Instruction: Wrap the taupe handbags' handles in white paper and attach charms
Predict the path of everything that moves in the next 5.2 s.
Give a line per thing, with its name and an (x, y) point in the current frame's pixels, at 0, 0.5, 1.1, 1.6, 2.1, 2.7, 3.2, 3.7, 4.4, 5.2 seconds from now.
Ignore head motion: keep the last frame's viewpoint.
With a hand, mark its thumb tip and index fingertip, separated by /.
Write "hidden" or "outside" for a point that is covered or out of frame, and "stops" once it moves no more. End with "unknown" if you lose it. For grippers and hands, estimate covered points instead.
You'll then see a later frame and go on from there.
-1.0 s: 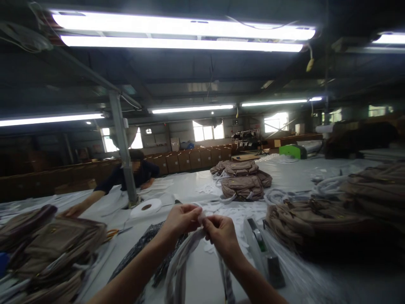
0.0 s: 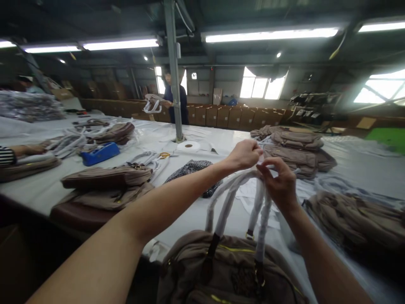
taupe handbag with white-wrapped handles: (231, 270) (231, 264) (230, 249) (227, 263) (224, 277) (220, 258) (214, 256) stops
long white paper strip: (261, 157) (246, 161) (233, 164) hidden hidden hidden hidden hidden hidden hidden
small white paper piece: hidden hidden hidden hidden (205, 236) (193, 229) (185, 228) (181, 233) (187, 227) (181, 233)
left hand: (263, 152)/(260, 157) (246, 150)/(246, 154) (235, 150)/(234, 153) (187, 231)/(193, 227) (171, 268)/(180, 256) (182, 241)/(187, 247) (180, 241)/(187, 248) (180, 241)/(185, 249) (180, 241)/(186, 249) (180, 247)/(182, 243)
right hand: (259, 166)/(261, 165) (248, 173)/(246, 175) (260, 195)/(260, 186) (275, 221)/(271, 222) (204, 236)/(203, 238) (195, 220)/(198, 227) (186, 218)/(191, 219) (181, 225)/(184, 226) (186, 220)/(192, 227) (180, 237)/(180, 242)

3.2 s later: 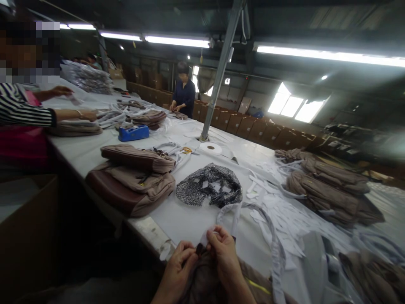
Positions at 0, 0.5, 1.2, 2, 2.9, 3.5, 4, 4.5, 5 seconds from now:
small white paper piece: (205, 239) (201, 243) (207, 239) (199, 243) (190, 252) (192, 253) (194, 252) (200, 249) (198, 250)
left hand: (198, 252)/(202, 262) (198, 252)/(201, 263) (197, 252)/(200, 263) (194, 257)/(195, 253) (191, 261)/(191, 268) (189, 261)/(191, 263) (190, 259)/(191, 260) (197, 257)/(199, 258) (195, 258)/(196, 256)
right hand: (210, 229)/(211, 230) (204, 236)/(203, 235) (209, 231)/(211, 240) (198, 247)/(197, 253) (193, 262)/(189, 254) (195, 258)/(190, 248) (196, 256)/(191, 259) (201, 253)/(197, 255) (203, 252)/(202, 258)

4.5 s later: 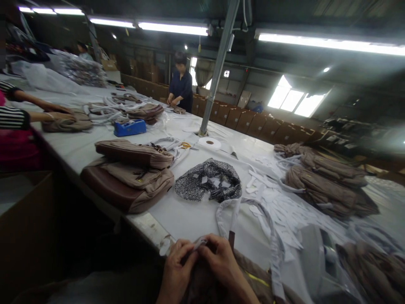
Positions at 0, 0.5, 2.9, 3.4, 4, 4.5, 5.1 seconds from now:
taupe handbag with white-wrapped handles: (231, 282) (230, 281) hidden hidden (247, 294) (239, 290) (240, 288)
right hand: (200, 247)/(197, 249) (202, 246)/(201, 252) (347, 279)/(338, 280) (352, 303)/outside (300, 287)/(294, 285) (200, 253)/(197, 262) (203, 251)/(202, 257)

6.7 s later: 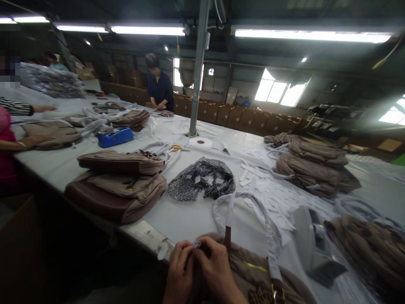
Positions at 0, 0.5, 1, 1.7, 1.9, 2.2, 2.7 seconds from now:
taupe handbag with white-wrapped handles: (237, 275) (239, 275) (246, 292) (243, 291) (246, 294) (243, 286) (246, 280)
small white paper piece: (197, 245) (200, 249) (199, 238) (193, 239) (190, 242) (186, 245) (186, 245)
left hand: (192, 255)/(195, 250) (196, 253)/(196, 243) (192, 260)/(200, 249) (195, 252)/(191, 246) (205, 228)/(201, 219) (234, 197)/(231, 199) (248, 189)/(244, 195)
right hand: (199, 251)/(195, 247) (200, 250)/(198, 254) (199, 237)/(197, 240) (344, 285)/(335, 281) (329, 284)/(320, 280) (283, 230)/(278, 224) (268, 206)/(270, 200)

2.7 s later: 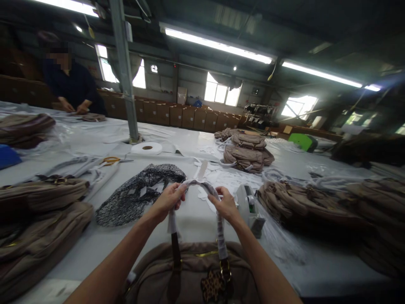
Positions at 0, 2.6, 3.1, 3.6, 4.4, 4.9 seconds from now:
taupe handbag with white-wrapped handles: (195, 274) (181, 254) hidden hidden (194, 299) (195, 296)
small white paper piece: hidden hidden hidden (203, 257) (166, 289) (161, 298)
right hand: (210, 196)/(213, 190) (229, 216)/(233, 222) (235, 211)/(238, 213) (205, 250)/(211, 257) (165, 283)/(172, 287) (162, 303)/(160, 300)

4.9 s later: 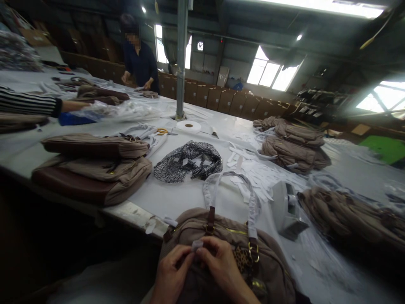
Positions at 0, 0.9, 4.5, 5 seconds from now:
left hand: (194, 256)/(195, 251) (195, 255)/(196, 259) (199, 261)/(198, 263) (195, 261)/(197, 264)
right hand: (199, 250)/(196, 247) (198, 252)/(194, 256) (281, 243)/(278, 241) (200, 261)/(195, 269)

